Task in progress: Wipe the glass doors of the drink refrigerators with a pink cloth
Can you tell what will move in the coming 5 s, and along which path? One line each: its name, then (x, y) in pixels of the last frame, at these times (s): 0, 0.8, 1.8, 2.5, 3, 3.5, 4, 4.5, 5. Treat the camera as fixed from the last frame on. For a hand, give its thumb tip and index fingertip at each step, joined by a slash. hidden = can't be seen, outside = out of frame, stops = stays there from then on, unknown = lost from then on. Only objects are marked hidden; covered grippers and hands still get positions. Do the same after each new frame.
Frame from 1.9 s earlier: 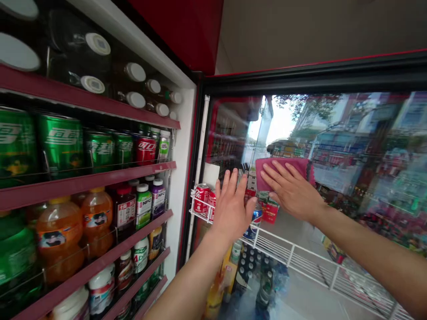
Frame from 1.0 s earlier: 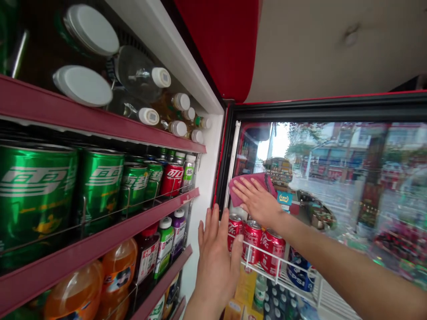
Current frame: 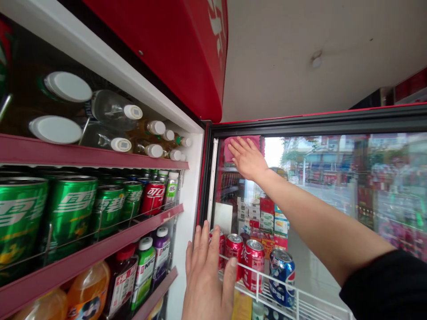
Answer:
pink cloth: (243, 149) (356, 147) outside outside outside outside (411, 252) (370, 173) (315, 163)
left hand: (223, 257)/(217, 226) (338, 283)/(330, 240) outside outside outside outside outside/(402, 290) outside/(355, 292) outside/(298, 276)
right hand: (233, 158)/(226, 144) (341, 160)/(327, 143) outside outside outside outside/(419, 136) (418, 275)/(377, 249) (348, 191)/(332, 169) (292, 174)/(290, 155)

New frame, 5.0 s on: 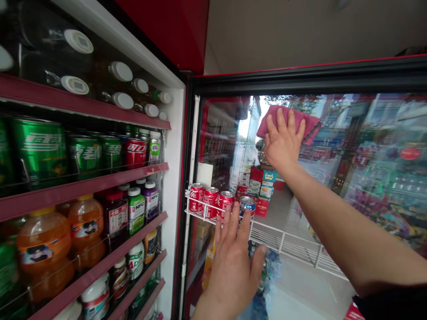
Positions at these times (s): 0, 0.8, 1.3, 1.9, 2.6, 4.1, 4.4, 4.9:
pink cloth: (288, 124) (212, 163) (243, 174) (311, 190) outside outside outside outside
left hand: (256, 246)/(249, 210) (216, 234)/(211, 205) (250, 244)/(244, 211) (317, 264)/(309, 226) (373, 285)/(366, 242) (369, 278)/(372, 240) (376, 286)/(380, 246) (405, 309)/(403, 263)
right hand: (266, 136)/(267, 116) (207, 176)/(197, 170) (240, 187)/(229, 184) (308, 205)/(293, 197) (426, 231)/(397, 210) outside outside outside

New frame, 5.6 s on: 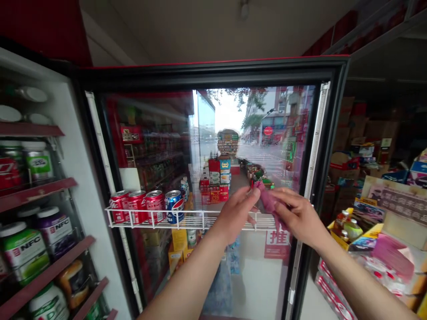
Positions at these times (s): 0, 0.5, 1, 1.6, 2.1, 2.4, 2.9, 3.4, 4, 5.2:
pink cloth: (268, 201) (228, 189) (186, 162) (186, 164) (157, 151) (126, 125) (113, 106) (132, 104) (193, 100) (226, 97)
left hand: (262, 190)/(259, 189) (211, 178)/(213, 180) (170, 157)/(167, 155) (173, 176)/(182, 163) (150, 166)/(151, 149) (126, 143)/(121, 124) (113, 125)/(109, 102) (134, 122)/(130, 100) (191, 119)/(189, 97) (222, 115)/(221, 95)
right hand: (268, 204)/(262, 200) (233, 183)/(234, 185) (196, 151)/(198, 149) (197, 183)/(190, 170) (158, 167)/(152, 151) (129, 142)/(126, 125) (116, 121)/(112, 101) (137, 119)/(132, 99) (197, 116)/(193, 97) (227, 115)/(227, 93)

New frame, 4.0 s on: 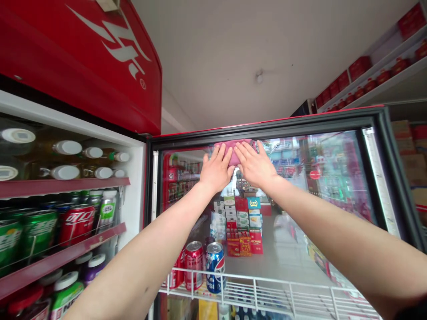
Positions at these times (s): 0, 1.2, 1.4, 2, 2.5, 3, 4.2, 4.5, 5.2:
pink cloth: (234, 151) (265, 147) (280, 145) (336, 139) (340, 144) (349, 199) (287, 159) (283, 187) (260, 198)
left hand: (233, 167)/(230, 149) (263, 162)/(259, 145) (280, 160)/(275, 143) (335, 155)/(329, 138) (340, 161)/(336, 144) (349, 219)/(346, 198) (276, 173)/(282, 156) (273, 204)/(277, 188) (252, 215)/(254, 200)
right hand: (238, 164)/(234, 149) (267, 162)/(265, 143) (285, 158)/(280, 141) (335, 153)/(333, 137) (340, 160)/(341, 142) (353, 217)/(347, 197) (291, 167)/(288, 156) (286, 200)/(281, 186) (266, 209)/(258, 198)

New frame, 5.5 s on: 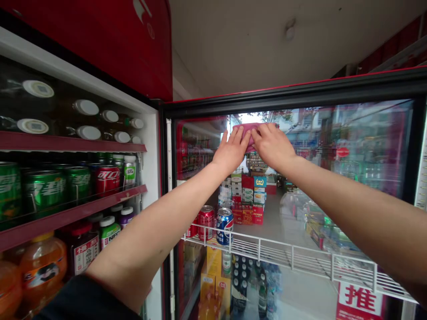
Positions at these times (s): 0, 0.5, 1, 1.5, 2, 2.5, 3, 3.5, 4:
pink cloth: (254, 133) (233, 147) (221, 179) (197, 150) (185, 138) (185, 174) (187, 186) (206, 187) (237, 186)
left hand: (240, 147)/(248, 132) (218, 159)/(228, 144) (214, 195)/(215, 180) (191, 160)/(195, 149) (177, 148)/(183, 136) (178, 185)/(182, 179) (186, 194)/(186, 193) (205, 195)/(204, 196) (233, 195)/(233, 194)
right hand: (257, 139)/(254, 134) (232, 153)/(232, 142) (224, 191)/(219, 181) (201, 157)/(199, 151) (184, 144)/(185, 139) (182, 183)/(183, 182) (191, 191)/(191, 192) (213, 194)/(211, 195) (243, 195)/(241, 195)

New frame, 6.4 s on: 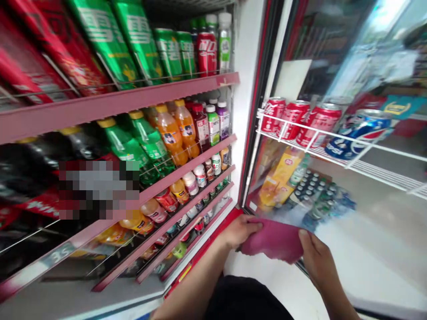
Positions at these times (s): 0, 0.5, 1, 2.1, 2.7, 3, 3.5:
pink cloth: (272, 240) (287, 251) (296, 251) (288, 225) (337, 84) (339, 39) (336, 43)
left hand: (266, 227)/(266, 229) (284, 251)/(277, 243) (288, 225)/(285, 228) (273, 225)/(281, 207) (304, 69)/(315, 47) (311, 39)/(317, 19) (318, 61)/(328, 56)
right hand: (301, 233)/(296, 239) (298, 235)/(292, 245) (332, 256)/(316, 245) (298, 229)/(302, 216) (392, 62)/(410, 42) (395, 9)/(384, 18) (338, 74)/(334, 57)

